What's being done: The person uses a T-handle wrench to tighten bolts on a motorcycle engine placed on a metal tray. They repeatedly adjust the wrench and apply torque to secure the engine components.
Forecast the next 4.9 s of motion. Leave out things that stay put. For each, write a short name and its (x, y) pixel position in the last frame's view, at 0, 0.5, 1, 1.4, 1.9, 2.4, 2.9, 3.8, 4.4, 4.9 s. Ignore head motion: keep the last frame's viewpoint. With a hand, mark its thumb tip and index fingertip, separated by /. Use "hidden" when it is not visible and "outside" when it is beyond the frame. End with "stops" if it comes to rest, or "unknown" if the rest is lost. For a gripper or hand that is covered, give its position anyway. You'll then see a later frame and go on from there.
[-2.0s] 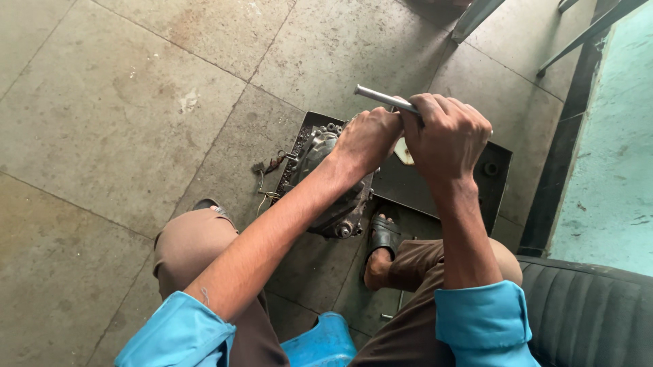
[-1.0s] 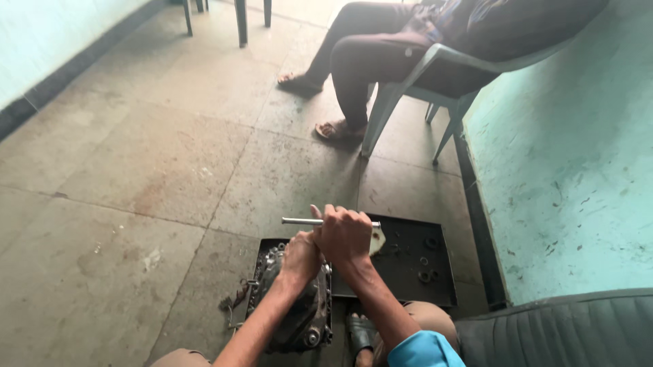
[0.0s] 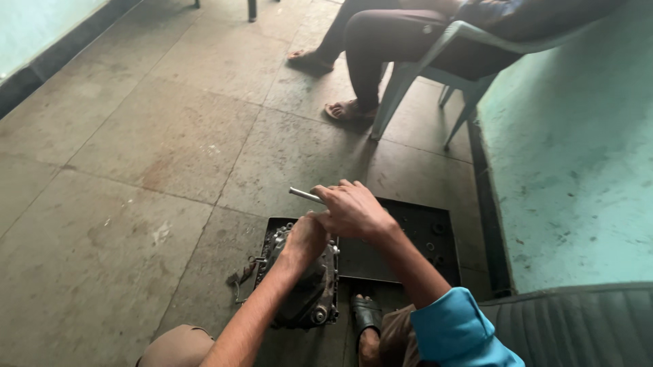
steel T-handle wrench: (329, 208) (337, 209) (335, 205) (345, 195) (326, 196) (327, 198) (331, 216) (330, 189) (346, 201) (323, 189)
left hand: (324, 225)/(324, 227) (328, 220)/(329, 220) (323, 211)/(323, 218) (327, 205)/(325, 206) (310, 204)/(314, 207) (314, 208)/(316, 209) (322, 230)/(324, 228) (321, 205)/(326, 200) (334, 209)/(335, 209) (316, 203)/(319, 203)
right hand: (314, 216)/(316, 195) (329, 188)/(324, 177) (327, 199)/(331, 191) (331, 201)/(344, 198) (315, 196)/(326, 193) (319, 198)/(329, 195) (309, 212)/(338, 209) (317, 185)/(336, 185) (312, 202)/(337, 193) (299, 184)/(326, 188)

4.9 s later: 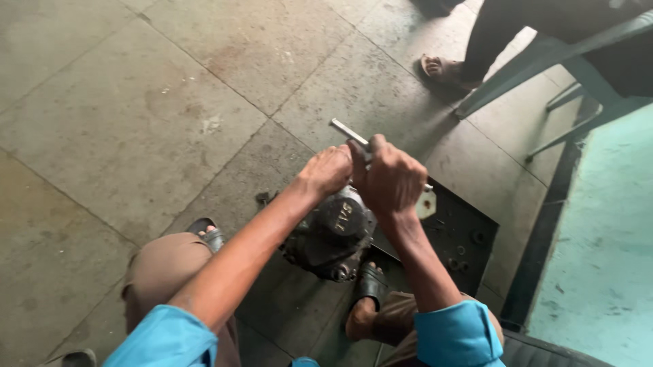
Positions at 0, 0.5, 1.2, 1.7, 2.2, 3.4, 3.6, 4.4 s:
steel T-handle wrench: (369, 156) (366, 163) (377, 164) (374, 167) (369, 173) (326, 189) (339, 184) (328, 188)
left hand: (353, 165)/(355, 166) (358, 169)/(357, 171) (378, 168)/(375, 172) (373, 173)/(367, 174) (372, 178)/(363, 176) (336, 187)/(334, 181) (325, 197)/(323, 187) (319, 196)/(317, 191)
right hand: (349, 143)/(376, 159) (335, 169)/(359, 164) (353, 168)/(368, 167) (346, 173)/(364, 172) (337, 180)/(354, 171) (310, 207)/(322, 186) (312, 212)/(338, 186) (322, 197)/(337, 183)

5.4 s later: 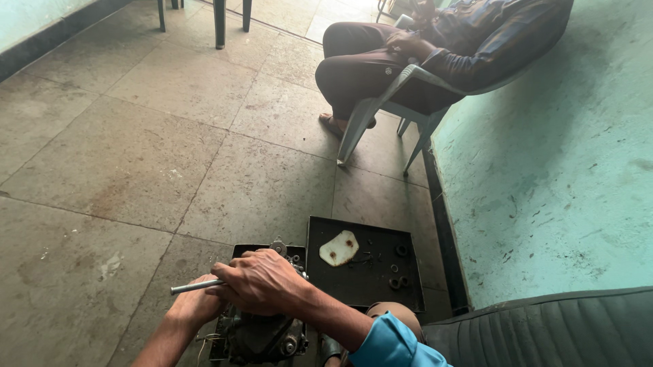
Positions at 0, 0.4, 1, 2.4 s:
steel T-handle wrench: (227, 283) (213, 292) (285, 241) (259, 259)
left hand: (225, 291)/(221, 295) (240, 291)/(243, 280) (290, 260)/(288, 249) (263, 261)/(270, 255)
right hand: (211, 290)/(223, 277) (227, 311)/(204, 283) (233, 244)/(238, 231) (243, 274)/(227, 275)

